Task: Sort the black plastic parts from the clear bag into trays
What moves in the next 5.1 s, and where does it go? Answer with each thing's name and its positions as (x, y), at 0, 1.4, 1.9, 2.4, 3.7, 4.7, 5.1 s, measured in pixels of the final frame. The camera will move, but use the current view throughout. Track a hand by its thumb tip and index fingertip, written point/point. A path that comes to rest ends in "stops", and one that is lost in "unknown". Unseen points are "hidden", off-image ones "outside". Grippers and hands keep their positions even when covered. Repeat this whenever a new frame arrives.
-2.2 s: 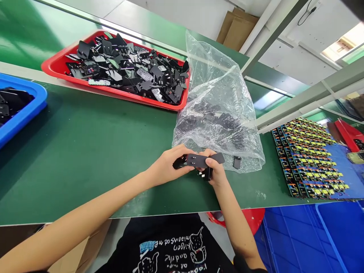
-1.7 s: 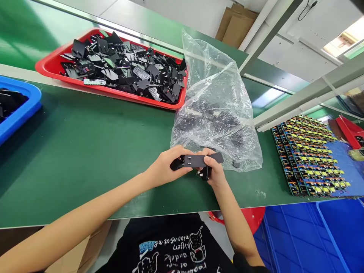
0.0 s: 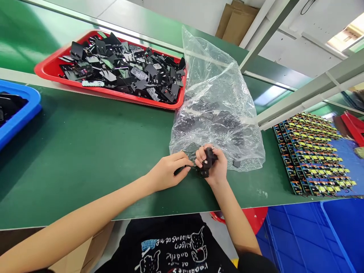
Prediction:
handful of black plastic parts: hidden hidden hidden (181, 165) (184, 164) (179, 158) (179, 159)
right hand: (211, 149)/(207, 153) outside unknown

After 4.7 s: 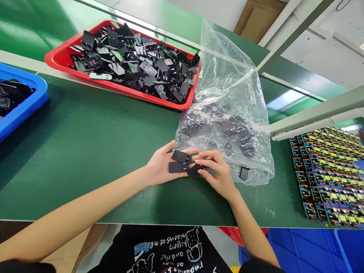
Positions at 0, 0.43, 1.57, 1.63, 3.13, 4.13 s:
handful of black plastic parts: (182, 163) (182, 164) (177, 165) (177, 166) (180, 170) (178, 160)
left hand: (178, 142)/(196, 151) (181, 145)/(197, 155) (178, 145)/(196, 152) (178, 146)/(196, 153) (181, 150)/(198, 157) (174, 141)/(191, 143)
right hand: (200, 168)/(194, 163) (199, 166)/(192, 163) (193, 189)/(190, 188) (195, 184)/(192, 182) (212, 172)/(207, 166) (211, 155)/(209, 149)

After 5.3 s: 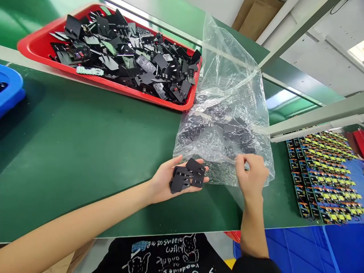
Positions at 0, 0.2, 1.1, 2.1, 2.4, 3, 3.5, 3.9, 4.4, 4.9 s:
handful of black plastic parts: (188, 175) (186, 172) (186, 173) (184, 173) (180, 171) (185, 175) (185, 176) (183, 179) (179, 174) (182, 172)
flat black plastic part: hidden hidden (244, 176) (182, 184) hidden hidden hidden hidden hidden hidden
left hand: (185, 155)/(202, 161) (181, 150)/(201, 158) (183, 152)/(201, 160) (183, 153)/(201, 160) (182, 154)/(200, 159) (184, 159)/(200, 159) (186, 161)/(200, 158) (186, 159)/(200, 159) (183, 157)/(197, 155) (183, 156)/(196, 155)
right hand: (238, 156)/(236, 166) (242, 157)/(242, 152) (243, 164)/(244, 155) (193, 184)/(189, 183) (179, 181)/(175, 181) (215, 166)/(222, 152) (222, 149)/(217, 147) (207, 175)/(197, 176) (193, 181)/(186, 177) (186, 182)/(190, 169)

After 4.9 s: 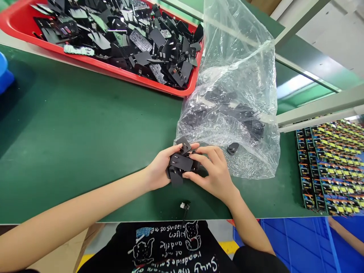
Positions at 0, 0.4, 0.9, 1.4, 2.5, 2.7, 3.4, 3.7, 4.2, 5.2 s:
right hand: (186, 171)/(190, 159) (195, 165)/(195, 155) (201, 158)/(199, 147) (202, 156)/(201, 144) (200, 157)/(199, 146) stops

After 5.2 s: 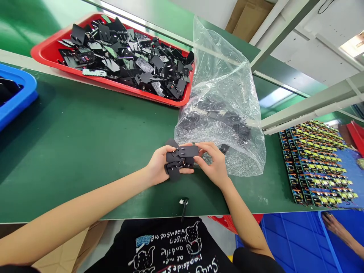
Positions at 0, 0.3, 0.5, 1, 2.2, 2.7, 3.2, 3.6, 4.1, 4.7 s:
clear plastic bag of black parts: (221, 108) (221, 108) (221, 108) (221, 108) (221, 108) (221, 108) (221, 108) (224, 114) stops
handful of black plastic parts: (180, 159) (180, 160) (180, 159) (181, 159) outside hidden hidden hidden hidden hidden
flat black plastic part: (224, 149) (224, 149) (224, 149) (224, 149) (224, 149) (224, 149) (224, 149) (224, 149) (223, 149) (212, 153)
left hand: (177, 149)/(190, 144) (177, 152)/(190, 145) (177, 152)/(190, 145) (177, 150)/(192, 144) outside outside (179, 147)/(204, 161) (174, 136)/(192, 140) (174, 134)/(196, 141) (177, 136)/(199, 144)
right hand: (197, 155)/(194, 146) (197, 153)/(195, 145) (198, 154)/(195, 144) (204, 150)/(202, 143) unknown

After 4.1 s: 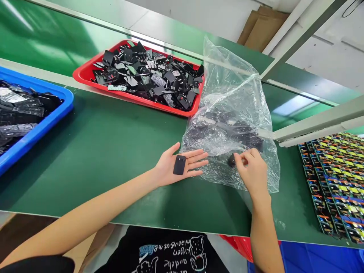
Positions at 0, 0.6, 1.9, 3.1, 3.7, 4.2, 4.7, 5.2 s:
clear plastic bag of black parts: (232, 125) (229, 124) (229, 124) (222, 136) (215, 137) (219, 137) (223, 136) (223, 137)
flat black plastic part: (232, 160) (219, 164) (198, 184) (185, 180) (187, 180) (185, 177) (185, 175) (182, 178)
left hand: (182, 142)/(203, 150) (185, 144)/(206, 154) (187, 105)/(187, 95) (192, 169)/(200, 163) (191, 168)/(199, 163) (192, 167)/(200, 160) (191, 165)/(198, 156) (192, 164)/(203, 159)
right hand: (235, 155)/(236, 160) (214, 171)/(215, 156) (205, 182)/(201, 185) (202, 98)/(206, 97) (195, 112)/(199, 117) (203, 120)/(204, 123) (190, 119)/(187, 110) (224, 122)/(227, 118)

